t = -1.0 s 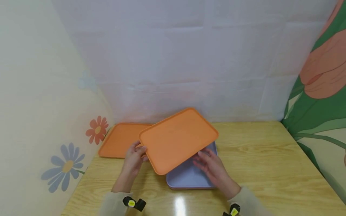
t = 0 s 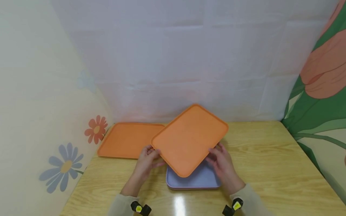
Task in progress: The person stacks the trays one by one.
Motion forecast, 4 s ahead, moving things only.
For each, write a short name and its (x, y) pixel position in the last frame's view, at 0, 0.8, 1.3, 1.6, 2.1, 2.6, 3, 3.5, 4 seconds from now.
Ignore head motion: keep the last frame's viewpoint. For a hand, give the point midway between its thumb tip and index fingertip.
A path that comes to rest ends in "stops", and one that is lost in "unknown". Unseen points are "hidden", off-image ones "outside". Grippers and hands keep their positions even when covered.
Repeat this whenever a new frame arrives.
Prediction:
orange plastic tray: (190, 139) (193, 156) stops
left hand: (147, 147) (156, 146) (160, 145) (160, 144) (160, 145) (160, 146) (160, 146) (149, 142) (120, 137)

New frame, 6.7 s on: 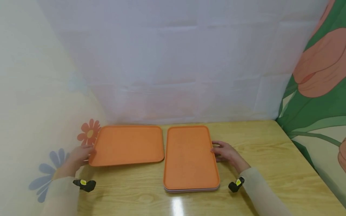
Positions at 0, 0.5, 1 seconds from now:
right hand: (199, 145) (200, 146) (206, 142)

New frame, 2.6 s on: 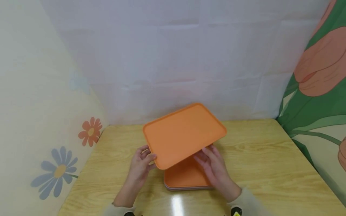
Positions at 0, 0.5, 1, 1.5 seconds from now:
orange plastic tray: (184, 135) (188, 134) (190, 136) (188, 145)
left hand: (143, 149) (149, 150) (153, 154) (143, 145)
right hand: (192, 145) (193, 143) (199, 141) (203, 143)

